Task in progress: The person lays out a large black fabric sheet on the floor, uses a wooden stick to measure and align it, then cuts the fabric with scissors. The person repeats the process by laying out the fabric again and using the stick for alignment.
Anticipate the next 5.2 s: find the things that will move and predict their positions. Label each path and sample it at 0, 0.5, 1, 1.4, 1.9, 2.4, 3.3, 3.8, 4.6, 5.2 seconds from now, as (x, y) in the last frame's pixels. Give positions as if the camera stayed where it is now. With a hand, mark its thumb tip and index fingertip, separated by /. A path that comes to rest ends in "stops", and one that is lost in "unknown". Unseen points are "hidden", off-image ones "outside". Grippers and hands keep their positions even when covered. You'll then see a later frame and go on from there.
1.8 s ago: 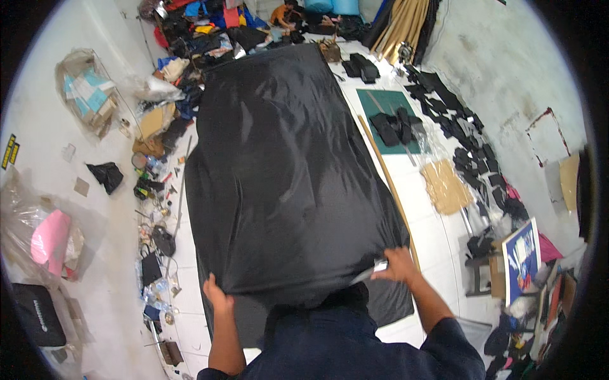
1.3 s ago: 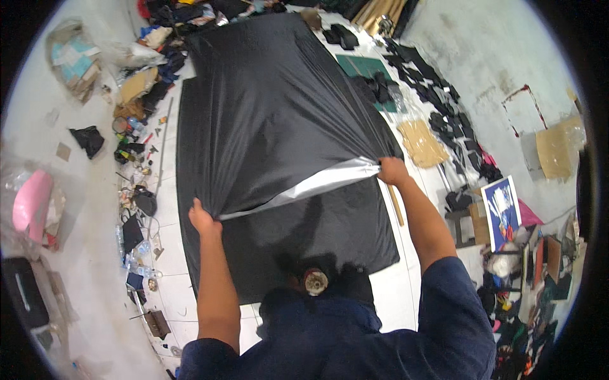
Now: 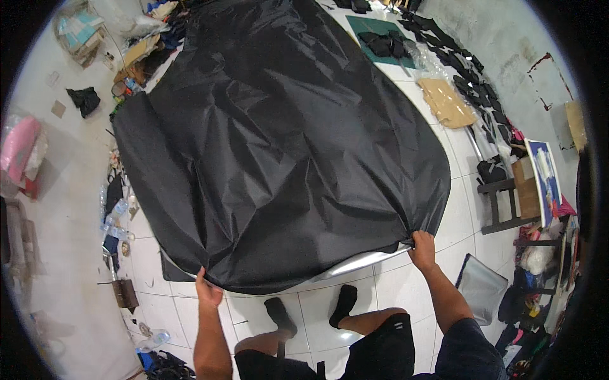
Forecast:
large black fabric sheet: (281, 147) (271, 174) (265, 166) (274, 165) (274, 164) (282, 158) (259, 166) (278, 179) (314, 175) (315, 170)
red concrete-filled can weight: (305, 261) (305, 261) (305, 261) (305, 261) (305, 261) (305, 261) (305, 259) (317, 296) stops
left hand: (202, 267)/(210, 261) (227, 262)/(231, 259) (205, 262)/(206, 263) (201, 271)/(200, 270) (212, 264)/(209, 265) (211, 261)/(208, 263) (239, 255)/(242, 257) (239, 260)/(240, 265) (216, 266)/(213, 267) (207, 266)/(204, 268)
right hand: (411, 250)/(413, 238) (399, 239)/(397, 229) (399, 239)/(400, 230) (386, 238)/(386, 227) (418, 225)/(421, 216) (403, 228)/(402, 220) (310, 264)/(315, 257) (325, 307)/(324, 298) (398, 233)/(411, 229) (406, 230)/(417, 225)

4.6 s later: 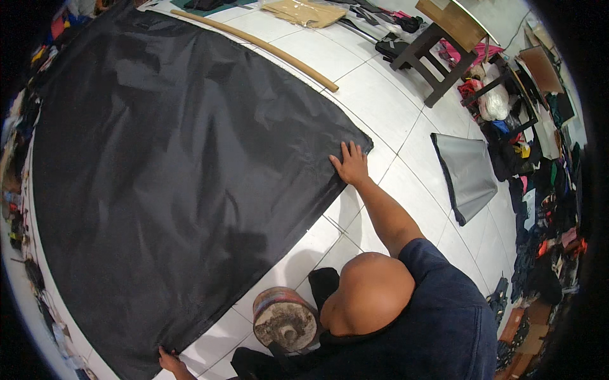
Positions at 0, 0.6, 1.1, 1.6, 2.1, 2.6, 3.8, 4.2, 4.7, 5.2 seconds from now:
large black fabric sheet: (167, 157) (169, 150) (188, 164) (182, 222) (130, 256) (105, 270) (108, 271) (136, 220) (169, 159) (157, 147)
left hand: (160, 347)/(160, 349) (155, 352)/(156, 355) (159, 353)/(163, 354) (166, 347)/(166, 351) (152, 356)/(161, 359) (137, 369)/(135, 378) (123, 360)/(119, 369) (192, 303)/(165, 291) (191, 310)/(159, 297) (192, 310)/(161, 298)
right hand: (329, 157)/(343, 142) (337, 147)/(347, 133) (343, 147)/(353, 135) (287, 238)/(277, 224) (291, 233)/(280, 214) (293, 240)/(283, 210) (297, 241)/(281, 215) (284, 243)/(275, 223) (285, 191)/(287, 167) (323, 133)/(333, 128)

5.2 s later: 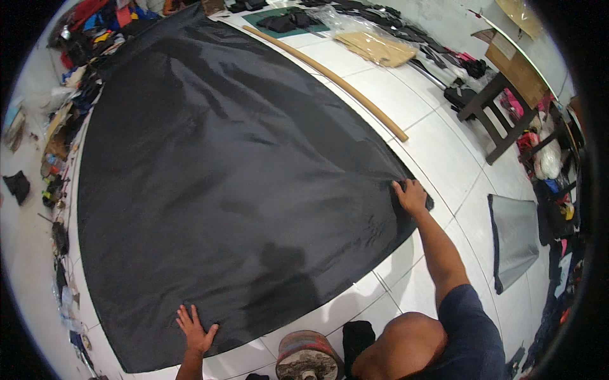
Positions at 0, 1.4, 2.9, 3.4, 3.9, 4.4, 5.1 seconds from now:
large black fabric sheet: (224, 171) (195, 251) (244, 181) (242, 194) (198, 110) stops
red concrete-filled can weight: (309, 359) (276, 302) stops
left hand: (218, 327)/(190, 307) (224, 330)/(203, 308) (221, 262)/(206, 239) (227, 264)/(211, 240) (166, 310)/(148, 308) (137, 344)/(131, 352) outside
right hand: (390, 187)/(401, 182) (284, 314)/(291, 302) (340, 188)/(351, 168) (377, 170)/(389, 154) (358, 249)/(358, 229) (415, 187)/(415, 169) (314, 317)/(326, 302)

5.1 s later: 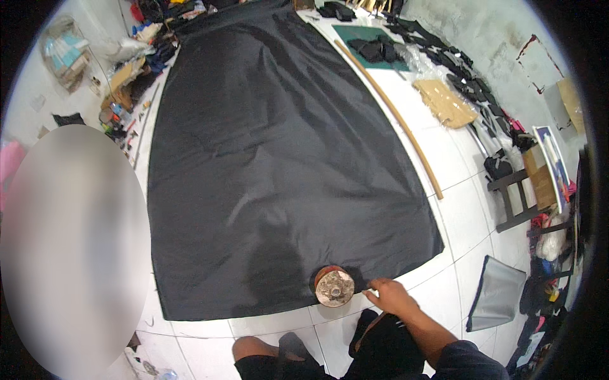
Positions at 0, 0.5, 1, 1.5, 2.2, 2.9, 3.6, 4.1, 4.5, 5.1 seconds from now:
left hand: (261, 364)/(251, 359) (165, 313)/(171, 310) (380, 337)/(365, 332) (412, 280)/(402, 285) (442, 89)/(432, 94) (363, 37)/(362, 45) (364, 20)/(368, 23) outside outside (377, 43)/(380, 45)
right hand: (364, 293)/(370, 287) (422, 363)/(423, 356) (482, 367)/(476, 373) (530, 243)/(524, 246) (521, 93)/(520, 97) (414, 11)/(415, 15) outside outside outside (300, 5)/(298, 6)

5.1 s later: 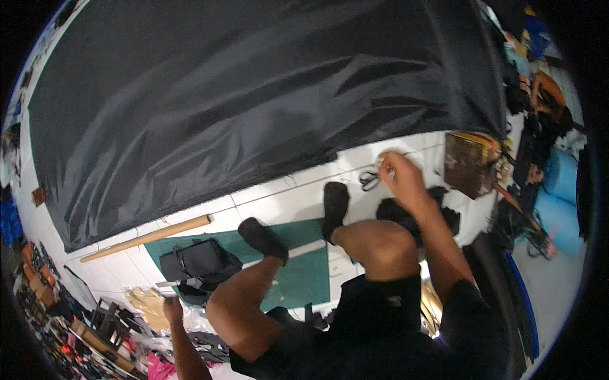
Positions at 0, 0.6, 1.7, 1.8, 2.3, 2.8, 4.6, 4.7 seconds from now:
large black fabric sheet: (233, 81) (212, 120) (146, 98) stops
long tan stick: (140, 240) (140, 240) (137, 243) (140, 241) (133, 215) (143, 221) (108, 201) (108, 204)
left hand: (176, 297)/(176, 298) (173, 201)/(157, 204) (158, 224)/(162, 233) (155, 227)/(161, 233) (186, 193)/(180, 192) (169, 212)/(167, 214) (162, 210)/(152, 217) (162, 210)/(152, 217)
right hand: (379, 172)/(381, 162) (359, 155)/(356, 150) (309, 159)/(297, 151) (272, 169)/(259, 161) (206, 193)/(193, 180) (217, 189)/(203, 179) (155, 182)/(142, 176) (154, 185)/(140, 179)

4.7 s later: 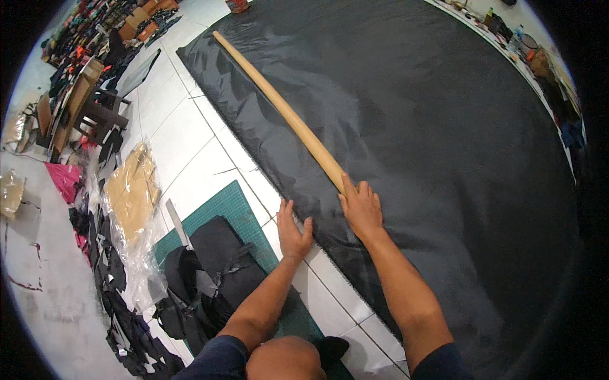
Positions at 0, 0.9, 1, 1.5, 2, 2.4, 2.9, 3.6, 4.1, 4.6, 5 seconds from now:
long tan stick: (298, 125) (321, 191) (319, 201) (376, 221) (427, 198) (487, 216) (533, 267) (477, 235) (348, 253) (335, 138) (241, 112)
left hand: (308, 218)/(289, 201) (300, 217)/(286, 201) (300, 215)/(287, 199) (336, 208)/(319, 187) (361, 235)/(347, 205) unknown
right hand: (342, 199)/(346, 176) (400, 310)/(410, 288) (399, 325)/(408, 303) (423, 324)/(433, 308) (440, 315)/(454, 301) (460, 326)/(474, 317) (484, 340)/(495, 337) (465, 316)/(479, 304) (415, 342)/(426, 326) (386, 233)/(396, 212) (277, 150)/(283, 133)

